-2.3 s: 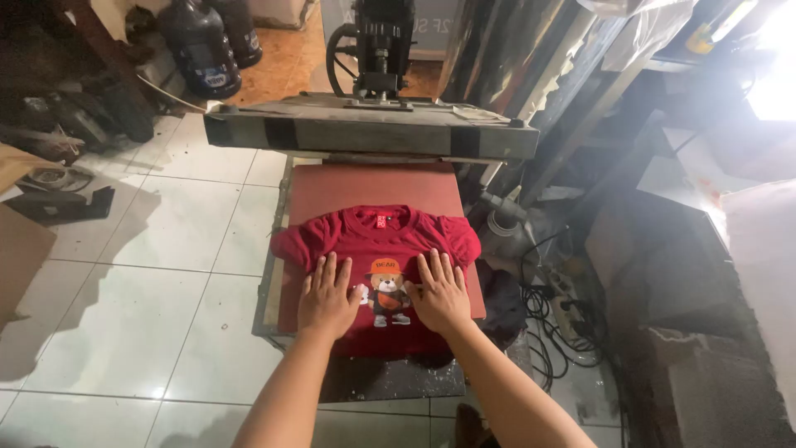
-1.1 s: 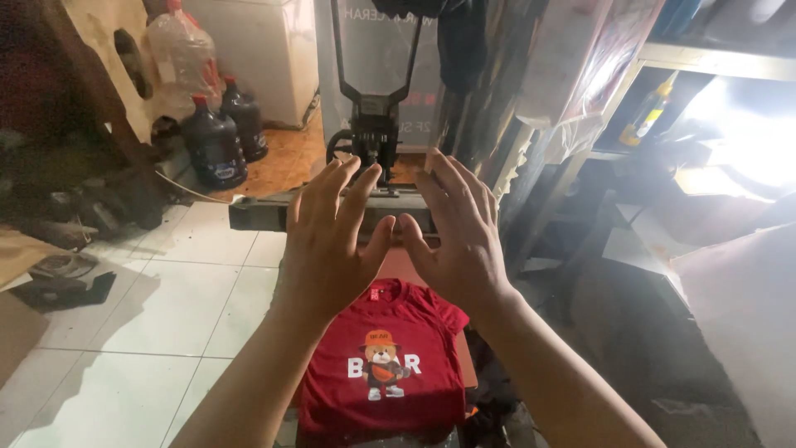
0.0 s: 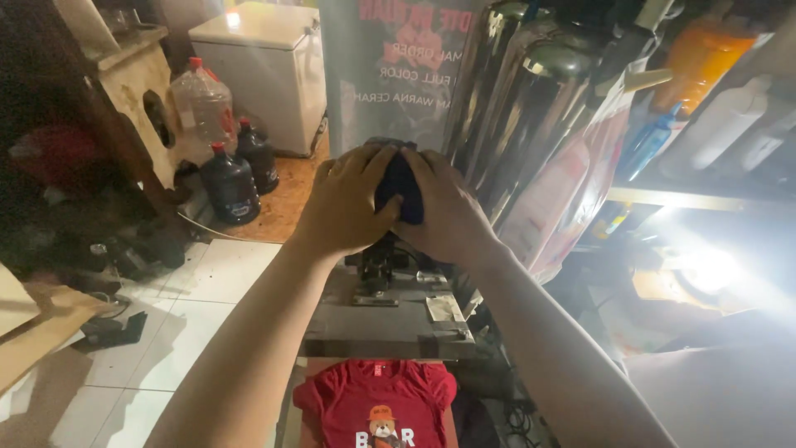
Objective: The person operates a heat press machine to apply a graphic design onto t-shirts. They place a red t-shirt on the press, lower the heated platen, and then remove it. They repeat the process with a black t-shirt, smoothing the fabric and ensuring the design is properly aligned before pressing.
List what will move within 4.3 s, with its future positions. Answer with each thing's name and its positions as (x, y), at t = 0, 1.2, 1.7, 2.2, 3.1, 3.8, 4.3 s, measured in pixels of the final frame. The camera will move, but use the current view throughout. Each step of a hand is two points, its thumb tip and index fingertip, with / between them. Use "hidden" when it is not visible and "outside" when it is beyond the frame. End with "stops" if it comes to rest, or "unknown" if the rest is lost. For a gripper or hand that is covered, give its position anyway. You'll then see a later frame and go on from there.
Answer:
heat press handle wrapped in navy cloth: (398, 184) (393, 207) (388, 327) (384, 401) (384, 414) (386, 276) (394, 196)
grey heat press upper platen: (379, 321) (379, 328) (373, 350) (369, 357) (373, 348) (378, 335) (380, 324)
left hand: (402, 201)/(396, 147) (399, 221)/(392, 174) (382, 359)/(379, 305) outside/(372, 410) outside/(373, 438) (384, 301)/(383, 259) (392, 202)/(383, 165)
right hand: (396, 223)/(404, 147) (382, 248)/(399, 180) (408, 352)/(397, 312) (401, 447)/(392, 419) outside (396, 303)/(397, 264) (402, 197)/(400, 164)

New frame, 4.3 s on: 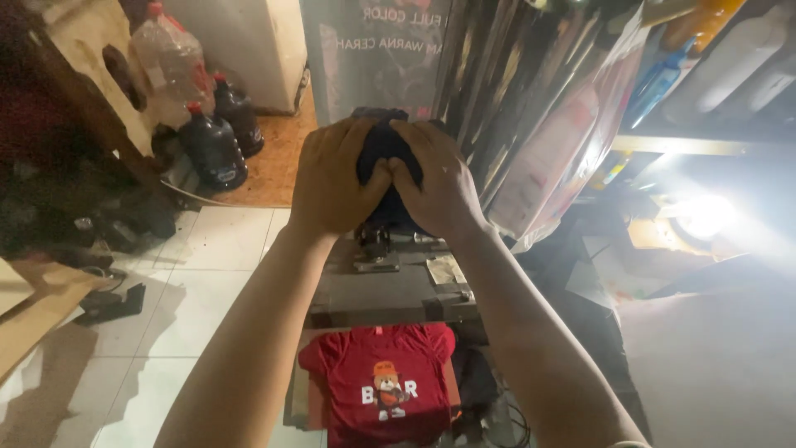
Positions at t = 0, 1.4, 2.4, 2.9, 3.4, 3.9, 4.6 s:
red bear-print t-shirt: (386, 383) (387, 375) (396, 405) (396, 417) (393, 376) (388, 385) (390, 384)
left hand: (386, 165)/(374, 124) (340, 387)/(336, 391) (337, 385)/(330, 376) (344, 416)/(332, 396) (332, 388)/(336, 384) (343, 419)/(340, 415) (370, 435)/(366, 418)
right hand: (396, 160)/(392, 122) (434, 369)/(443, 364) (448, 382)/(451, 356) (452, 394)/(458, 362) (457, 362)/(460, 350) (444, 411)/(444, 404) (461, 394)/(462, 388)

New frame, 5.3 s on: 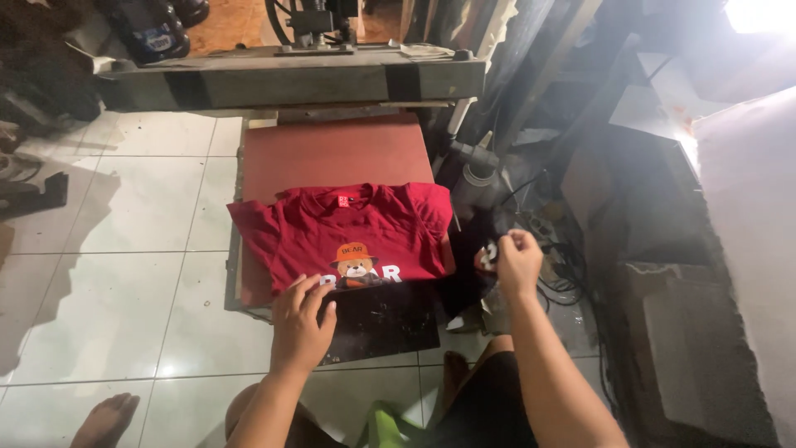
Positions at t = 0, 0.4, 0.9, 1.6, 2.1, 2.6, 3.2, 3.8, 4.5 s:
red bear-print t-shirt: (351, 239) (351, 239) (351, 239) (351, 239) (353, 236) (379, 222) (455, 250) (459, 288) (459, 288)
black bear-print t-shirt: (473, 264) (478, 236) (375, 273) (341, 294) (273, 316) (288, 295) (308, 284) (319, 257) (332, 229)
left hand: (331, 303)/(331, 286) (416, 266)/(400, 222) (379, 260)/(339, 222) (315, 260)/(297, 253) (244, 274)/(236, 287) (259, 256)/(249, 268) (289, 244)/(281, 255) (303, 228)/(294, 224) (266, 198)/(260, 193)
right hand: (507, 241)/(504, 235) (494, 221)/(493, 200) (390, 249)/(406, 198) (362, 232)/(357, 227) (367, 293)/(358, 268) (458, 202)/(449, 196) (493, 239)/(497, 226) (411, 235)/(416, 210) (420, 188)/(414, 180)

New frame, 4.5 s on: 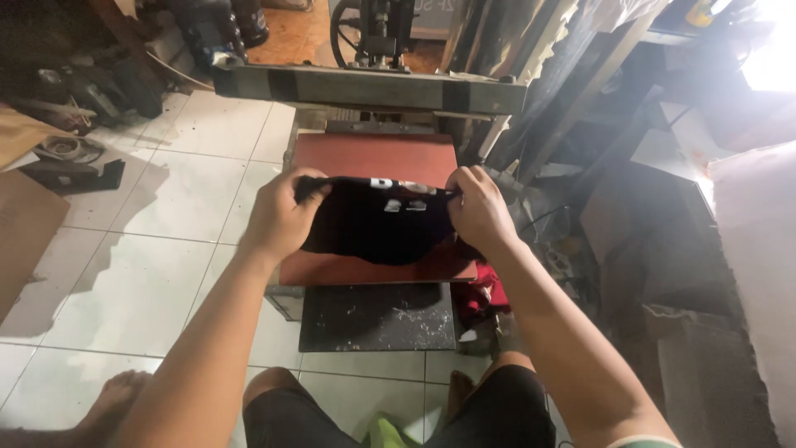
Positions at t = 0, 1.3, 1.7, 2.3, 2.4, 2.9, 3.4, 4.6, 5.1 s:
black bear-print t-shirt: (378, 219) (371, 161) (378, 226) (378, 227) (380, 230) (378, 242) (397, 227) (385, 238) (385, 239)
left hand: (329, 184)/(323, 180) (274, 168)/(274, 157) (310, 268)/(314, 259) (316, 258)/(305, 252) (316, 254)/(308, 252) (317, 264)/(310, 271) (289, 230)/(289, 213) (320, 269)/(306, 267) (364, 266)/(347, 238)
right hand: (458, 194)/(454, 186) (470, 177)/(469, 174) (452, 267)/(448, 258) (447, 254)/(459, 243) (450, 253)/(460, 246) (469, 243)/(478, 242) (489, 216)/(515, 185) (455, 263)/(463, 257) (410, 263)/(422, 235)

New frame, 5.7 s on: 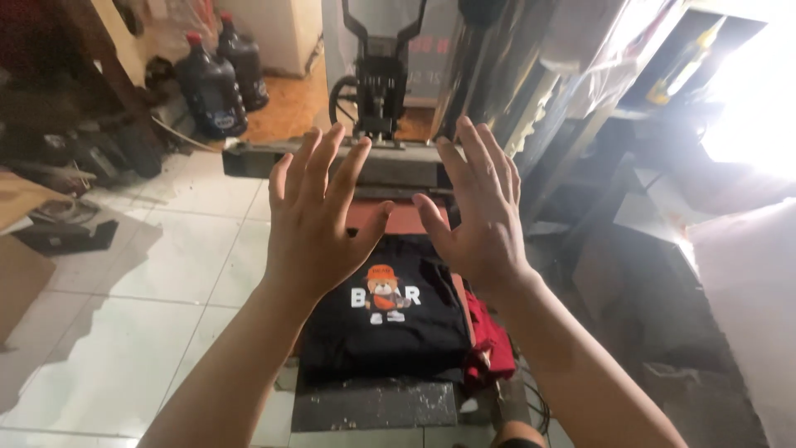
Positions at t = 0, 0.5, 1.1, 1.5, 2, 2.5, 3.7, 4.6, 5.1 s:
heat press handle wrapped in navy cloth: hidden hidden outside outside outside outside (386, 291) (382, 286) (387, 186)
grey heat press upper platen: (371, 165) (371, 165) (371, 165) (371, 165) (377, 160) (378, 165) (371, 250) (370, 240) (369, 210)
left hand: (390, 204)/(365, 142) (390, 164)/(367, 101) outside outside outside outside (356, 336)/(362, 301) (355, 327)/(360, 291) (375, 159)/(369, 89)
right hand: (415, 198)/(443, 141) (422, 165)/(439, 108) outside outside outside outside (394, 320)/(389, 304) (393, 312)/(390, 295) (403, 166)/(396, 106)

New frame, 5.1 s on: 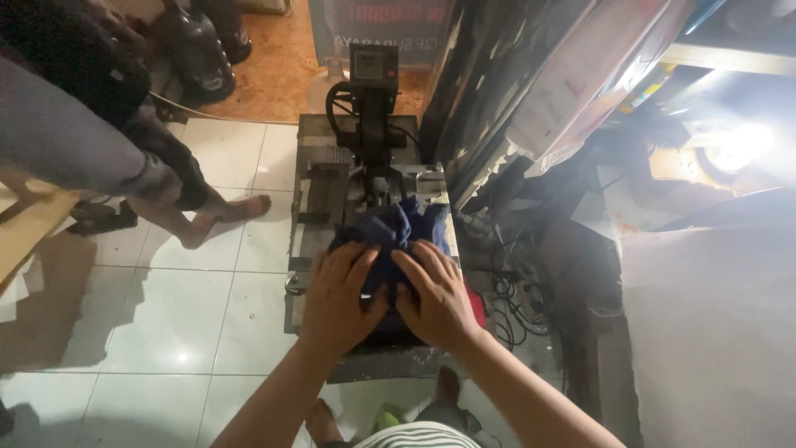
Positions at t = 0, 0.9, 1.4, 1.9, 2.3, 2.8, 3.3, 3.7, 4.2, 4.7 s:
black bear-print t-shirt: (391, 336) (391, 336) (391, 336) (391, 336) (379, 288) (386, 324) (392, 338) (393, 362) (393, 350) (398, 358)
heat press handle wrapped in navy cloth: (388, 249) (393, 50) (403, 71) (403, 71) (403, 71) hidden hidden hidden hidden hidden
grey heat press upper platen: (373, 236) (376, 207) (370, 210) stops
left hand: (384, 287)/(378, 247) (400, 31)/outside unknown
right hand: (401, 288)/(395, 254) (412, 11)/outside (431, 280)/(426, 270) (413, 322)/(408, 321) (400, 312)/(407, 298) (434, 308)/(440, 297) (435, 303)/(441, 301) (440, 325)/(448, 302) (434, 307)/(442, 299) (440, 299)/(446, 296)

